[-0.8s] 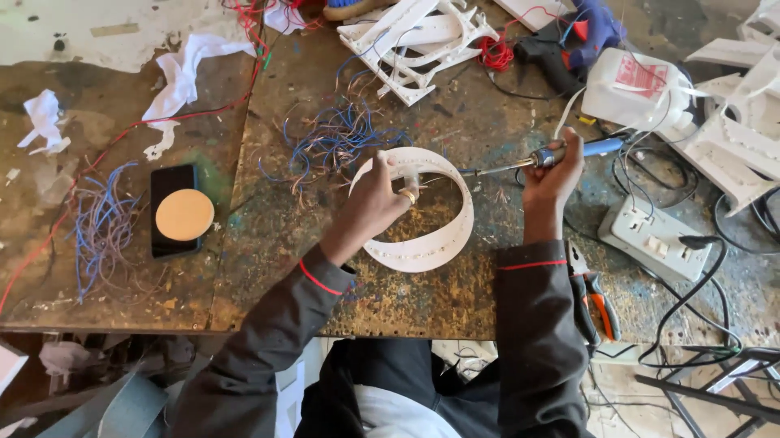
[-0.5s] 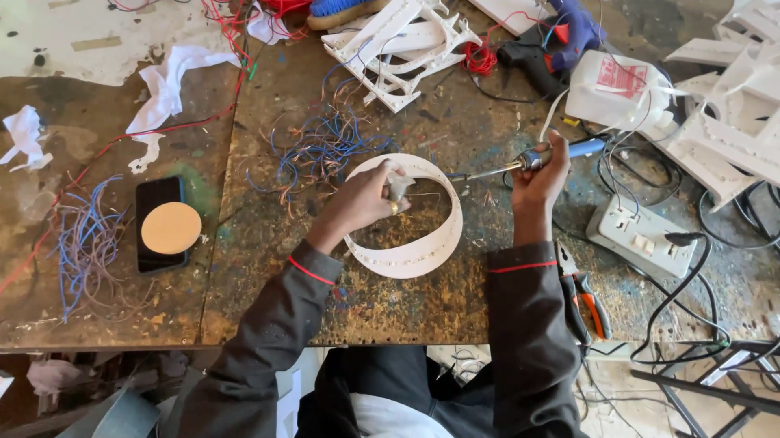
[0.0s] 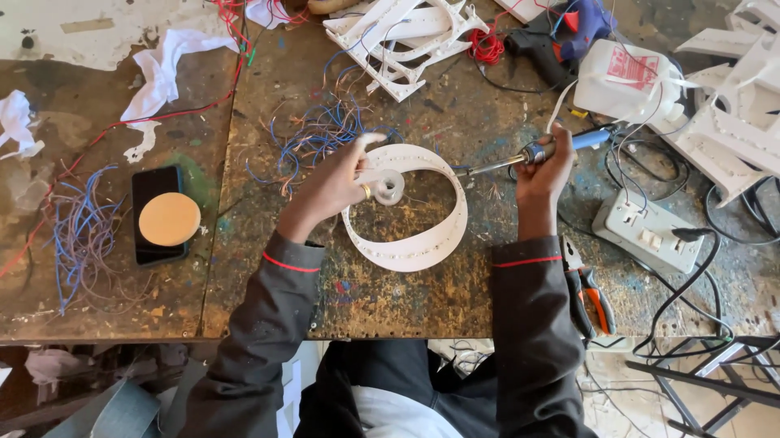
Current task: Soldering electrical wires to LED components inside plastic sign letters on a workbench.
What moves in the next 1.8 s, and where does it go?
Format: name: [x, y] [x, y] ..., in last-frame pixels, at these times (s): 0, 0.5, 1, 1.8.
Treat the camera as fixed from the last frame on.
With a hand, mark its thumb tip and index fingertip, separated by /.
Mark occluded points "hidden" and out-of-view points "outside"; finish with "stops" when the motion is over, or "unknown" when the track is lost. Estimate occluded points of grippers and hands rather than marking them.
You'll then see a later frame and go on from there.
small solder wire spool: [386, 186] [389, 188] [405, 192] [400, 200]
left hand: [377, 189]/[381, 138] [390, 201]/[393, 174] [400, 191]/[401, 171] [402, 228]/[412, 181]

